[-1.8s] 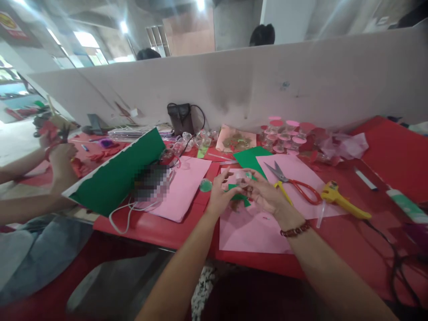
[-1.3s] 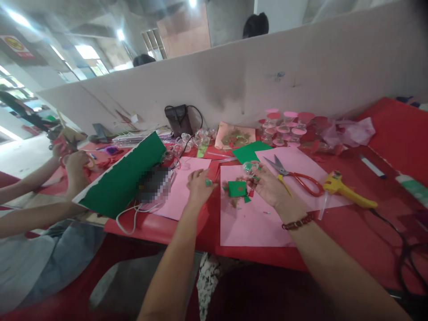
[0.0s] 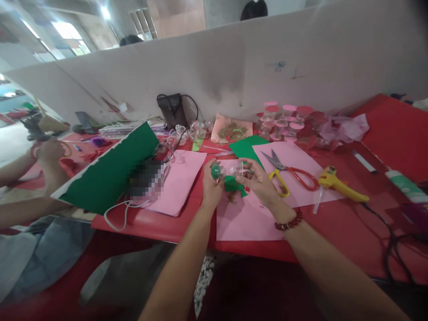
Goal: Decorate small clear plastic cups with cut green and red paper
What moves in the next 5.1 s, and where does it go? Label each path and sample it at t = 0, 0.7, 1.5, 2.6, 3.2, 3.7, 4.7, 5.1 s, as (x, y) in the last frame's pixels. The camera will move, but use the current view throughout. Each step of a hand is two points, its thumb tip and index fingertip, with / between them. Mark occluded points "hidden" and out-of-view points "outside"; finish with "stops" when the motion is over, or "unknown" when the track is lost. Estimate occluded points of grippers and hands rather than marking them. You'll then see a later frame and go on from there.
round green paper disc: (215, 171) (219, 172) (222, 173) (220, 170) (220, 170) (220, 169) (233, 178) (234, 177)
left hand: (225, 175)/(216, 160) (228, 179)/(222, 165) (235, 180)/(225, 165) (230, 176)/(221, 160) (228, 172)/(221, 161) (225, 170)/(220, 159) (229, 177)/(231, 174) (229, 174)/(236, 176)
right hand: (237, 178)/(240, 161) (228, 184)/(233, 164) (224, 183)/(228, 162) (238, 173)/(237, 159) (238, 174)/(238, 163) (242, 168)/(241, 154) (232, 184)/(231, 169) (231, 183)/(232, 170)

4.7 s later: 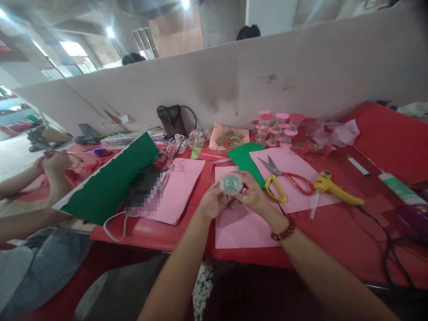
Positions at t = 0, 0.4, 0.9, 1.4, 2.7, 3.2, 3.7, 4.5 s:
clear plastic cup: (231, 184) (231, 182) (230, 172) (223, 178) (229, 181) (232, 179) (218, 171) (217, 173)
round green paper disc: (230, 185) (231, 184) (238, 181) (244, 172) hidden (225, 182) (249, 177) hidden
left hand: (227, 184)/(229, 181) (226, 181)/(234, 183) (235, 186)/(230, 173) (229, 184)/(220, 172) (232, 189)/(225, 176) (233, 186)/(226, 176) (220, 176)/(221, 174) (223, 179)/(218, 176)
right hand: (230, 191)/(228, 177) (229, 190)/(230, 177) (232, 187)/(231, 176) (240, 183)/(239, 169) (225, 196)/(231, 168) (233, 186)/(236, 164) (244, 177)/(241, 176) (236, 197)/(235, 181)

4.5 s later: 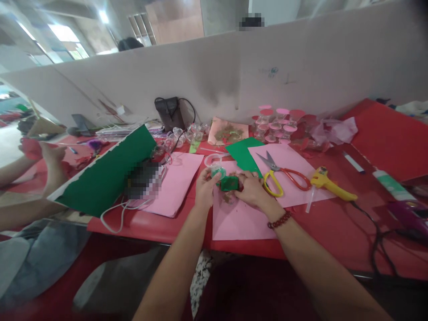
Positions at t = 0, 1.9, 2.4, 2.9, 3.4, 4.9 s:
clear plastic cup: (215, 167) (220, 170) (227, 173) (224, 176) (225, 175) (229, 173)
round green paper disc: hidden (253, 170) (234, 171) (230, 177) (232, 176) (237, 172)
small green paper square: (229, 183) (236, 174) hidden hidden hidden hidden
left hand: (221, 174)/(215, 170) (224, 178)/(217, 168) (227, 179)/(222, 164) (223, 173)/(220, 171) (225, 175)/(221, 168) (224, 172)/(224, 166)
right hand: (233, 191)/(232, 176) (249, 164)/(246, 169) (240, 169)/(234, 160) (237, 173)/(229, 172) (237, 172)/(230, 171) (236, 173)/(232, 165)

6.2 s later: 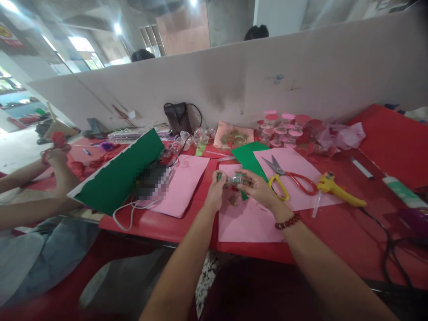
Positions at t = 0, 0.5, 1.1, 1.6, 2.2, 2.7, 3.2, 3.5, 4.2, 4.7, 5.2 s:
clear plastic cup: (230, 180) (232, 177) (233, 175) (233, 177) (233, 175) (234, 173) (235, 173) (235, 172) (235, 173) (228, 172) (239, 177)
round green paper disc: (237, 179) (239, 177) (241, 174) (239, 176) (240, 174) (241, 172) (242, 173) (244, 171) (244, 172) (243, 175) (242, 178)
right hand: (237, 186)/(234, 173) (237, 185)/(233, 170) (243, 178)/(240, 165) (244, 176)/(241, 166) (241, 179)/(239, 167) (245, 174)/(242, 164) (245, 175)/(244, 164) (245, 177)/(244, 164) (244, 178)/(244, 165) (249, 172)/(247, 159) (236, 185)/(236, 170)

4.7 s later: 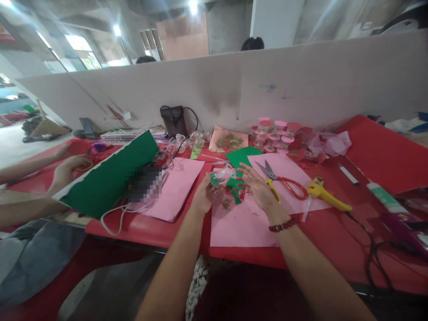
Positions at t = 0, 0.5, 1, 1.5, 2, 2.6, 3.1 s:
clear plastic cup: (221, 176) (232, 181) (234, 185) (210, 179) (212, 180) (206, 176) (201, 176)
round green paper disc: (236, 179) (235, 182) (234, 185) (238, 176) (231, 183) (253, 180) (253, 181)
left hand: (209, 172)/(217, 174) (220, 177)/(229, 181) (234, 194)/(229, 174) (201, 173)/(216, 174) (202, 173)/(217, 174) (194, 172)/(204, 170) (193, 172)/(199, 171)
right hand: (242, 176)/(240, 164) (229, 189)/(229, 174) (230, 189)/(230, 180) (235, 181)/(233, 176) (226, 189)/(226, 184) (244, 178)/(243, 176) (248, 177)/(245, 175)

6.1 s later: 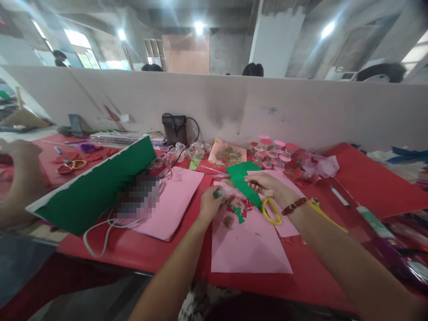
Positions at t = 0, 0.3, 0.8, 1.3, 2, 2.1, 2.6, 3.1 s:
small green paper square: (245, 187) (235, 177) (240, 170) (243, 188) stops
yellow hot glue gun: (320, 210) (320, 210) (320, 210) (320, 210) (320, 210) (321, 212) (323, 211) (350, 196)
right hand: (244, 180)/(248, 180) (241, 179)/(242, 178) (249, 172)/(248, 171) (251, 191)/(247, 188) (306, 200)/(304, 199) (320, 216)/(324, 215) (314, 212)/(320, 212) (334, 202)/(330, 205)

